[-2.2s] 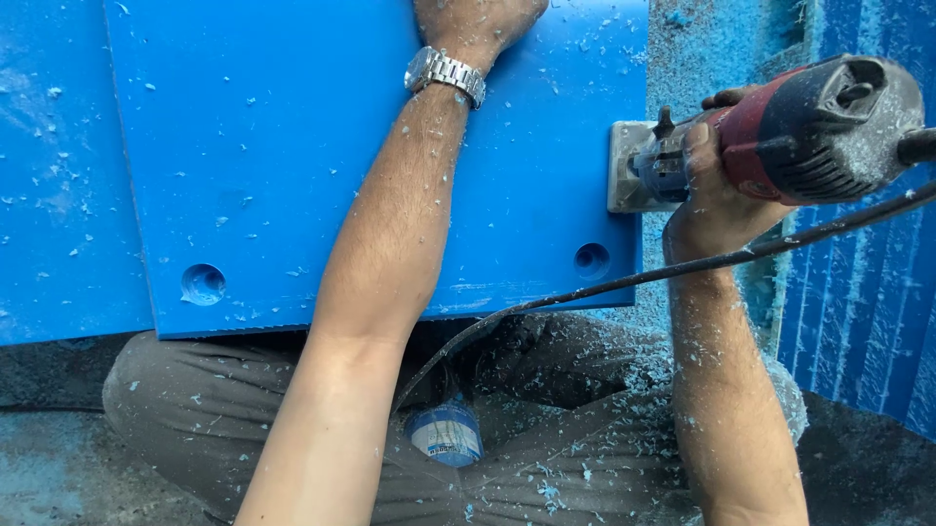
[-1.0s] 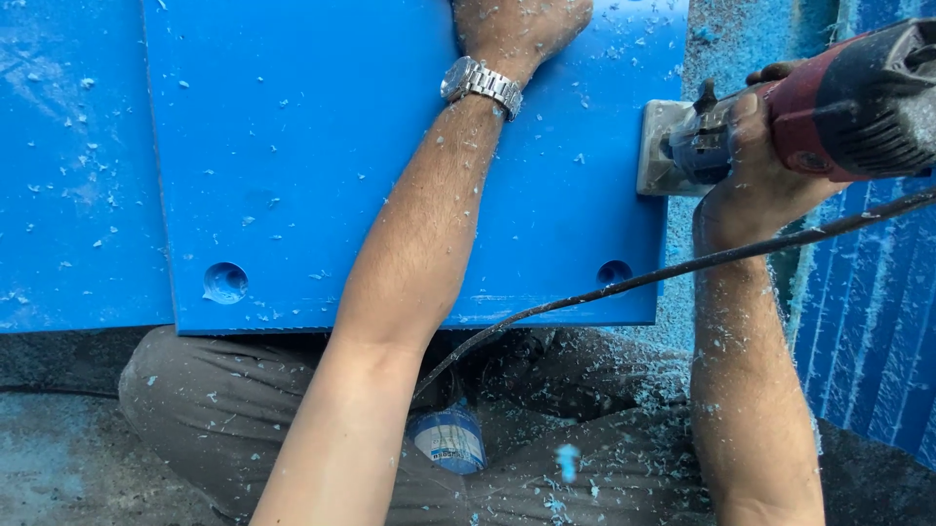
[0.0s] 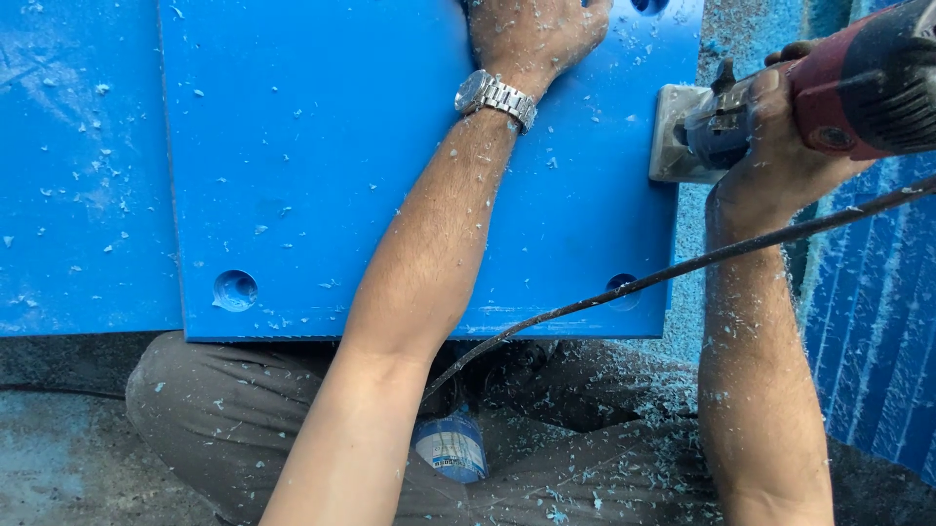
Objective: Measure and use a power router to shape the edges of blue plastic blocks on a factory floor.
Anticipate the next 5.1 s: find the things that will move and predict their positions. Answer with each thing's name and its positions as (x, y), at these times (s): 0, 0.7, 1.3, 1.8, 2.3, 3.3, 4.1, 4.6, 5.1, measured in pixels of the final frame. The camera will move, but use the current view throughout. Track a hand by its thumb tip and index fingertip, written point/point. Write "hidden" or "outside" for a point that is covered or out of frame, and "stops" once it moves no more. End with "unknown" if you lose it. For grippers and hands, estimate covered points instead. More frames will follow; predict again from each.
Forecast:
red and black corded power router: (804, 102) (806, 76) (808, 56) (812, 38) (814, 21) (815, 2) outside outside outside
left hand: outside/(573, 15) outside/(571, 1) outside outside outside unknown
right hand: (754, 87)/(822, 69) (758, 62)/(834, 35) (755, 44)/(832, 17) (766, 22)/outside (766, 6)/outside outside (932, 242)/outside outside outside

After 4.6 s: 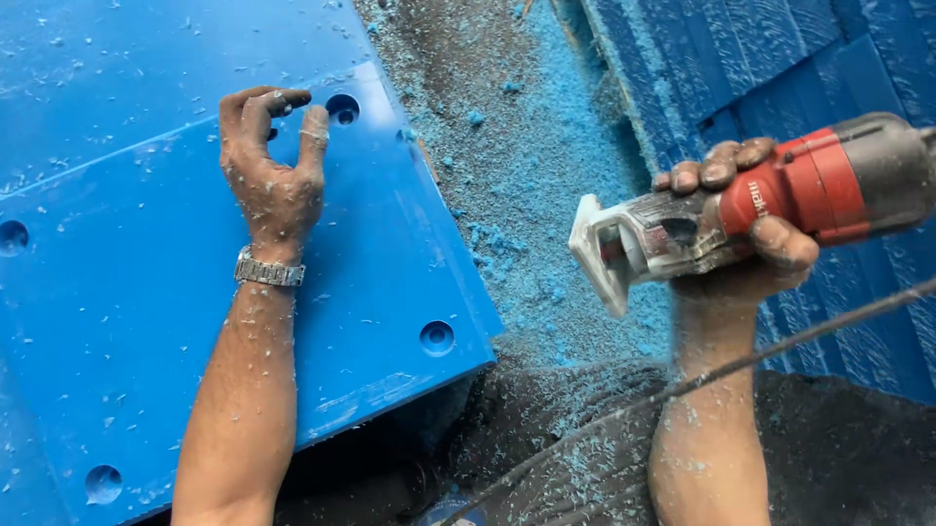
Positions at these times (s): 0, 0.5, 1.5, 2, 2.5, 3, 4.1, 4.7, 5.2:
red and black corded power router: (763, 205) (736, 192) (661, 215) (659, 231) (686, 187) (671, 178) (646, 166) (653, 182) (637, 199)
left hand: (323, 118)/(305, 104) (343, 125)/(331, 119) (632, 202)/(663, 166) (619, 218)/(621, 183) (325, 306)/(303, 280) (317, 298)/(283, 258) (351, 94)/(348, 112) (389, 141)/(357, 107) unknown
right hand: (756, 229)/(744, 179) (777, 203)/(733, 173) (608, 248)/(627, 187) (598, 253)/(623, 206) (631, 199)/(700, 151) (620, 196)/(678, 142) (598, 183)/(650, 133) (623, 191)/(690, 157) (621, 191)/(640, 182)

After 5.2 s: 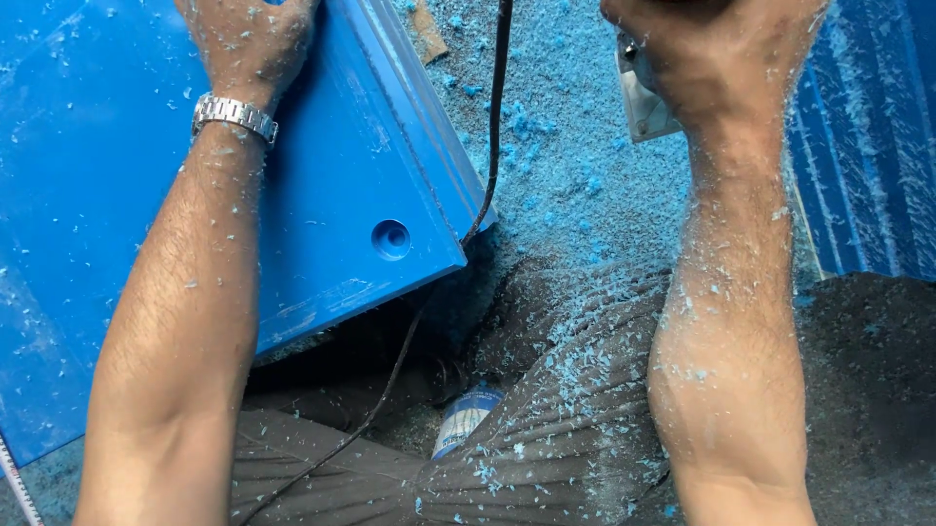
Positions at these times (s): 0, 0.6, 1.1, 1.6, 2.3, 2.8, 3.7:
red and black corded power router: (655, 22) outside outside outside outside outside outside
right hand: (629, 10)/outside outside outside outside outside outside (635, 7)/outside

